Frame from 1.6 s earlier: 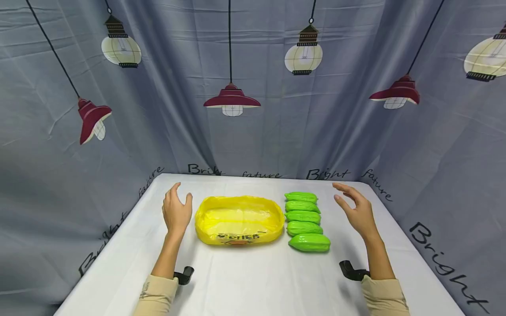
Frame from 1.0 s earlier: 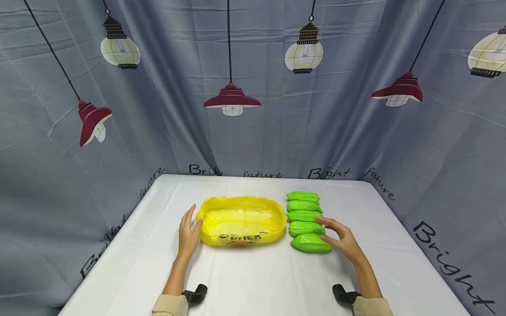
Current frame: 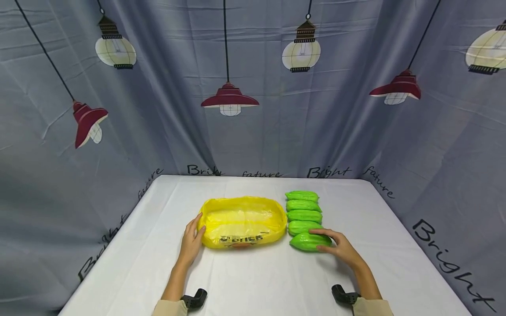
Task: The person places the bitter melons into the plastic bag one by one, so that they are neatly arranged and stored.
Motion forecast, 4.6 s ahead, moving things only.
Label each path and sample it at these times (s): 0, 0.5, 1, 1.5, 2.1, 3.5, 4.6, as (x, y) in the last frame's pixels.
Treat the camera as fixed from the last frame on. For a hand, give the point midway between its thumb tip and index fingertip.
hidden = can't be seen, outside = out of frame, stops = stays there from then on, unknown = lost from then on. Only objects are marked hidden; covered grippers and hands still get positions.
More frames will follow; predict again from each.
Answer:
green bitter melon: (311, 242) (310, 243) (310, 244) (309, 248) (309, 248) (303, 223) (245, 210)
right hand: (318, 241) (319, 237) (316, 242) (315, 247) (314, 248) (311, 224) (248, 210)

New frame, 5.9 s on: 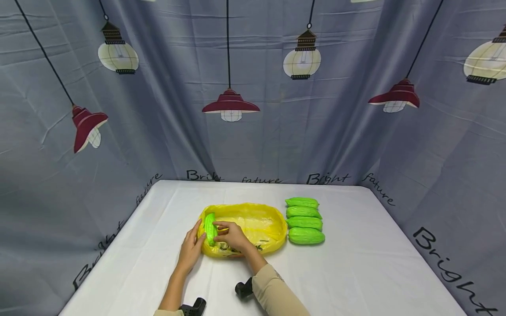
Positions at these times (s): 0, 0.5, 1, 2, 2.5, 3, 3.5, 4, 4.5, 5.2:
right hand: (216, 232) (225, 228) (247, 215) (305, 218) (306, 227) (306, 233) (306, 239) (307, 239) (307, 239) (306, 225)

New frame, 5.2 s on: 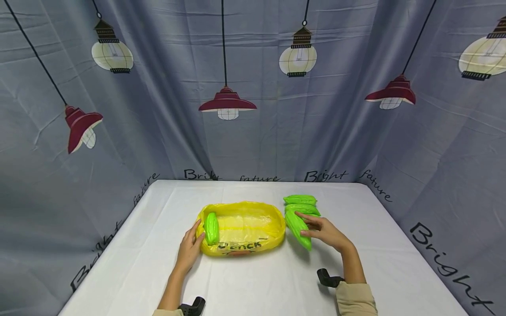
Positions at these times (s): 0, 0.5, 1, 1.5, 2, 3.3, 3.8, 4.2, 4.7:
green bitter melon: (298, 229) (286, 219) (268, 216) (247, 216) (237, 225) (225, 231) stops
right hand: (303, 223) (291, 214) (272, 211) (250, 213) (240, 222) (226, 227) stops

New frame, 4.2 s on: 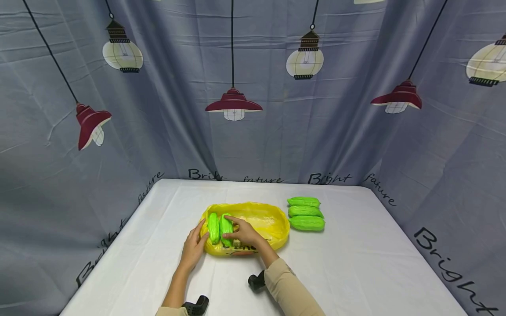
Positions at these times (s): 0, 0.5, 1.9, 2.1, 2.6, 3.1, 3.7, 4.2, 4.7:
right hand: (226, 227) (229, 227) (284, 201) (294, 201) (306, 209) (307, 215) (308, 222) (307, 225) (307, 227)

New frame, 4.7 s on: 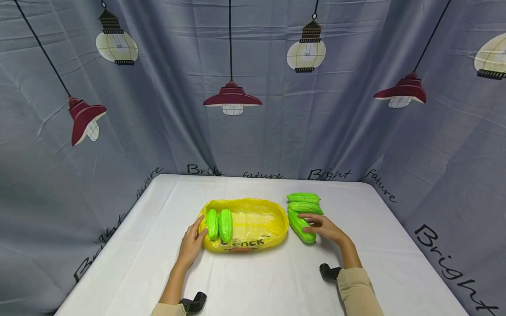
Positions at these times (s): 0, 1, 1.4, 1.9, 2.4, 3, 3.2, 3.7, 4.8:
green bitter melon: (302, 226) (294, 213) (279, 205) (258, 209) (244, 221) (241, 224) stops
right hand: (306, 224) (300, 210) (283, 204) (260, 208) (246, 218) (243, 222) stops

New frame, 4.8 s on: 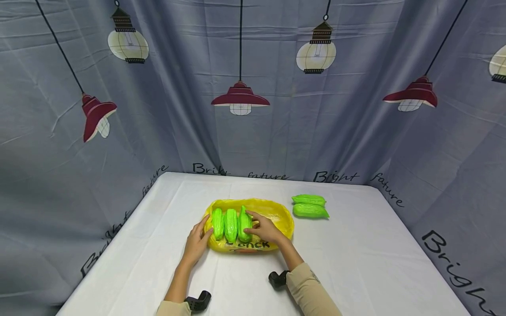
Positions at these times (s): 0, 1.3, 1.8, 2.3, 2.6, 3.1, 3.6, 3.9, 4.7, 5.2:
green bitter melon: (310, 211) (310, 211) (310, 211) (310, 211) (310, 211) (310, 211) (309, 211) (310, 216) (307, 222) (305, 222)
right hand: (249, 221) (253, 220) (267, 208) (297, 191) (306, 192) (309, 205) (310, 208) (309, 211) (311, 215) (306, 217)

